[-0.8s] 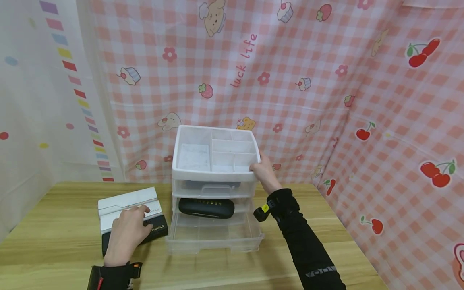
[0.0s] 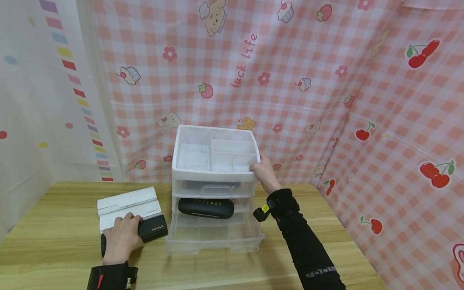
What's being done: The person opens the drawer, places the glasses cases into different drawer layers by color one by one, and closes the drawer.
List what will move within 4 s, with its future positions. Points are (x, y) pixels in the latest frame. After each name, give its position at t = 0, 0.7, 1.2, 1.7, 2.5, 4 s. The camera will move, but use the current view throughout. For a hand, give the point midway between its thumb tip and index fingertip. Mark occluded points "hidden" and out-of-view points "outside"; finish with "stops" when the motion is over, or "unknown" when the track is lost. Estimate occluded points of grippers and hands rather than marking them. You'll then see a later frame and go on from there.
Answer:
black rectangular glasses case: (134, 236) (134, 237) (132, 235) (124, 218) (152, 204) (208, 222)
left hand: (145, 229) (144, 231) (143, 229) (138, 211) (163, 200) (215, 216)

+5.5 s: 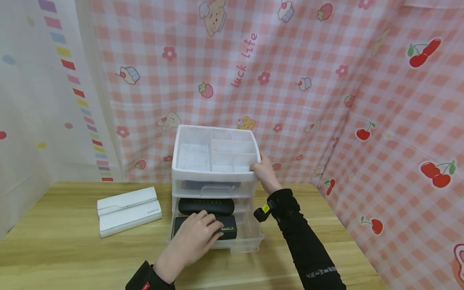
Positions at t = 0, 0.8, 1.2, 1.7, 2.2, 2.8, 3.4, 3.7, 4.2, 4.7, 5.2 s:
black rectangular glasses case: (205, 228) (205, 228) (205, 219) (205, 206) stops
clear plastic drawer: (215, 232) (215, 232) (215, 224) (213, 213) (213, 207) stops
left hand: (222, 228) (226, 246) (225, 234) (225, 217) (221, 206) (226, 215) (207, 211) (201, 213) (201, 215) (205, 218) (210, 223)

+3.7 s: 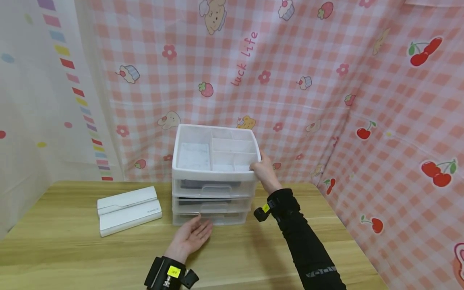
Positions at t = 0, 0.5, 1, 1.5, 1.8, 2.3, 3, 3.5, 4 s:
clear plastic drawer: (211, 219) (211, 219) (212, 221) (213, 228) (214, 234) (214, 242) stops
left hand: (201, 213) (201, 214) (205, 217) (210, 223) (213, 231) (213, 245) (230, 244) (194, 203) (152, 206)

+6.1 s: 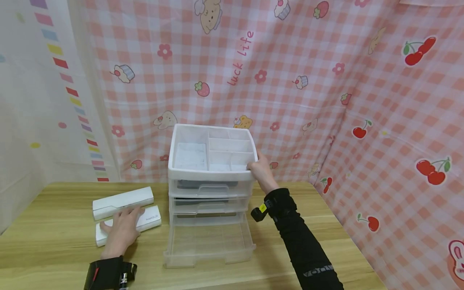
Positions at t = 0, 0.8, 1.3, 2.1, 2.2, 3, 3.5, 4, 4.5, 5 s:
white glasses case with logo: (128, 226) (129, 221) (161, 222) (199, 228) (201, 228) (203, 234) (202, 229) (202, 222) stops
left hand: (143, 217) (148, 218) (176, 222) (209, 228) (211, 229) (213, 231) (210, 224) (206, 220) (211, 218) (190, 213)

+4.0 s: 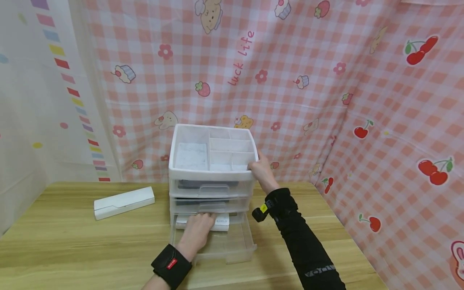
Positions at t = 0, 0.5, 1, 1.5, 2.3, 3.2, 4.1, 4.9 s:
white glasses case with flap: (124, 203) (124, 203) (124, 203) (124, 203) (124, 203) (124, 204) (119, 221) (145, 224)
left hand: (207, 220) (211, 218) (190, 213) (161, 200) (142, 195) (141, 199) (140, 213) (166, 219)

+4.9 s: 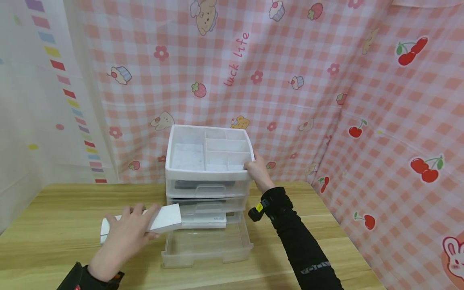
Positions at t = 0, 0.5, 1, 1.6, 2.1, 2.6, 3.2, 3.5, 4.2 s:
white glasses case with flap: (141, 224) (176, 226) (204, 227) (205, 235) (205, 237) (205, 237) (204, 236) (204, 226) (204, 217)
clear plastic drawer: (207, 243) (207, 243) (207, 243) (207, 243) (207, 243) (207, 243) (208, 242) (207, 234) (206, 222)
left hand: (163, 220) (193, 222) (217, 225) (215, 235) (215, 234) (220, 254) (214, 248) (213, 238) (211, 222)

